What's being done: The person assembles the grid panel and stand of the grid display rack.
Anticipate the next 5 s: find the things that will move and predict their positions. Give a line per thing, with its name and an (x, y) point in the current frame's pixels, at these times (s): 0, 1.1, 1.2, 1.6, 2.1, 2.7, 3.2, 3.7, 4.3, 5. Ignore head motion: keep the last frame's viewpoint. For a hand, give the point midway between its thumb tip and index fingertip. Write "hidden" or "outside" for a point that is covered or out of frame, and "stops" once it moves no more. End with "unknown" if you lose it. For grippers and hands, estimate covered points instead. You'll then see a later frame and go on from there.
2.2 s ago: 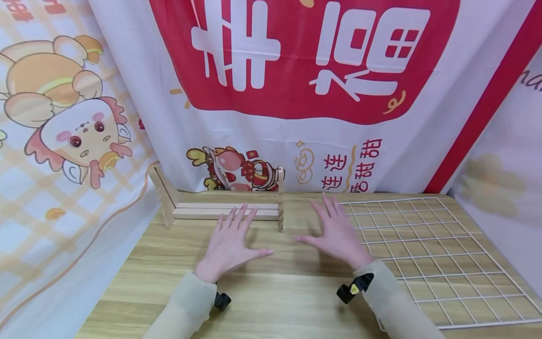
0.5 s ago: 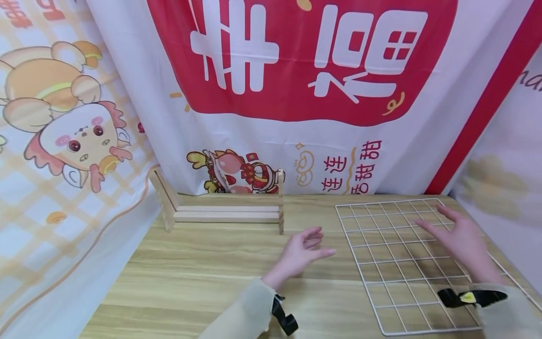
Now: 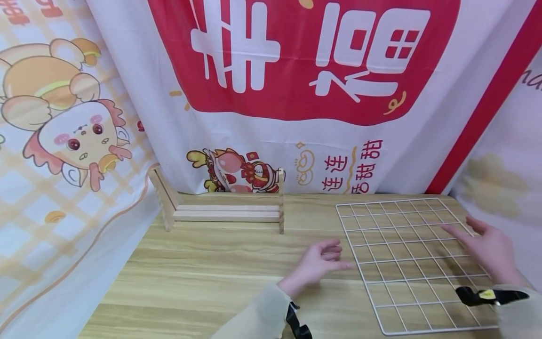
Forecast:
white wire grid panel: (418, 257) (418, 257) (414, 257) (408, 257) (398, 258) (385, 256) (374, 254) (370, 253) (368, 252) (371, 244)
left hand: (341, 251) (354, 263) (353, 263) (347, 260) (337, 257) (325, 256) (311, 253) (306, 251) (302, 247) (300, 241)
right hand: (450, 220) (466, 239) unknown

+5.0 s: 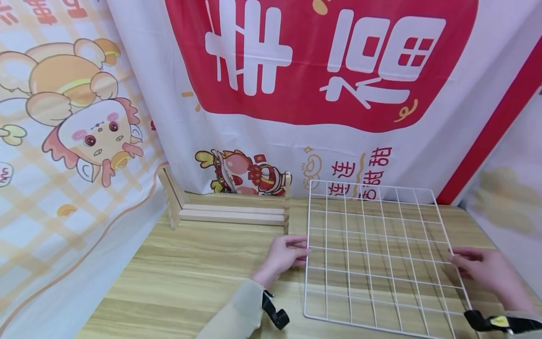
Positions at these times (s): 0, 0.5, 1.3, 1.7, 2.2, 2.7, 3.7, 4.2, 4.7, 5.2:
white wire grid panel: (378, 251) (378, 245) (378, 226) (377, 221) (380, 217) stops
left hand: (305, 245) (303, 236) (300, 219) (297, 217) (294, 216) stops
right hand: (446, 252) (447, 241) (449, 225) (450, 221) (453, 218) (452, 220) (474, 209) (437, 202) (420, 193) (418, 191)

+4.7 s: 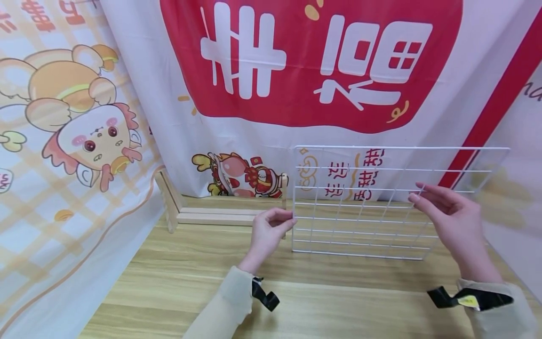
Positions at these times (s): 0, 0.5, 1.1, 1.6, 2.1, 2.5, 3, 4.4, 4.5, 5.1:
white wire grid panel: (375, 216) (376, 215) (376, 216) (379, 222) stops
left hand: (290, 217) (289, 217) (291, 214) (278, 218) (260, 219) (249, 219) (227, 220) (168, 199) (165, 197) (166, 195)

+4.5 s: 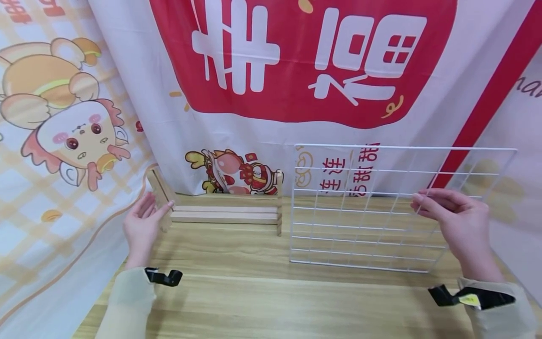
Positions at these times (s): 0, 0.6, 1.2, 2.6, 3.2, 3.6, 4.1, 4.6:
wooden rack stand: (224, 215) (224, 215) (224, 215) (233, 214) (240, 217) (253, 222) (268, 227) (281, 232)
left hand: (157, 196) (158, 194) (158, 192) (162, 183) (167, 186) (181, 189) (195, 195) (209, 199)

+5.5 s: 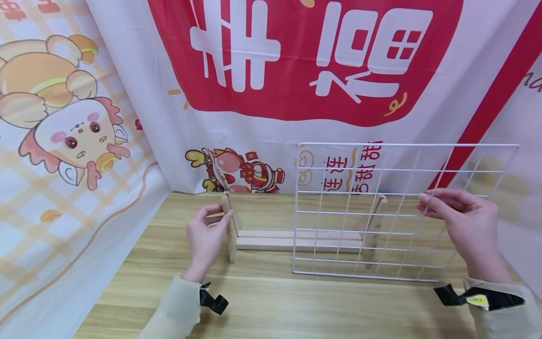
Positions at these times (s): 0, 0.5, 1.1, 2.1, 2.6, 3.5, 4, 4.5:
white wire grid panel: (383, 226) (383, 227) (382, 226) (379, 228) (374, 232) (368, 193) (365, 164) (359, 146)
wooden rack stand: (299, 241) (301, 242) (302, 242) (328, 246) (332, 250) stops
left hand: (224, 209) (225, 205) (227, 199) (256, 204) (259, 207) stops
right hand: (420, 193) (421, 194) (420, 193) (417, 193) (411, 193) (402, 148) (399, 115) (394, 98)

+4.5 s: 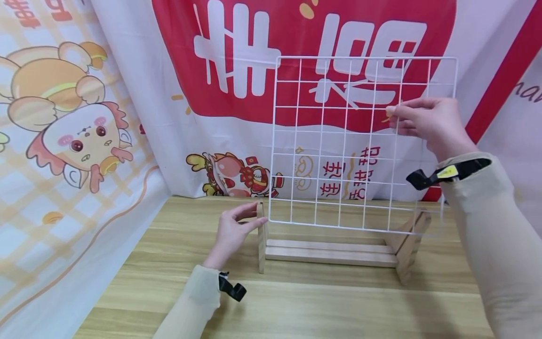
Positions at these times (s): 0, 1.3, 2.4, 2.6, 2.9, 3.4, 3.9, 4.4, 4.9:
white wire grid panel: (357, 151) (354, 126) (355, 135) (356, 137) (361, 140) (361, 147) (360, 157) (356, 168) (353, 180)
right hand: (390, 104) (395, 76) (396, 85) (397, 87) (401, 93) (402, 99) (400, 110) (396, 122) (390, 140)

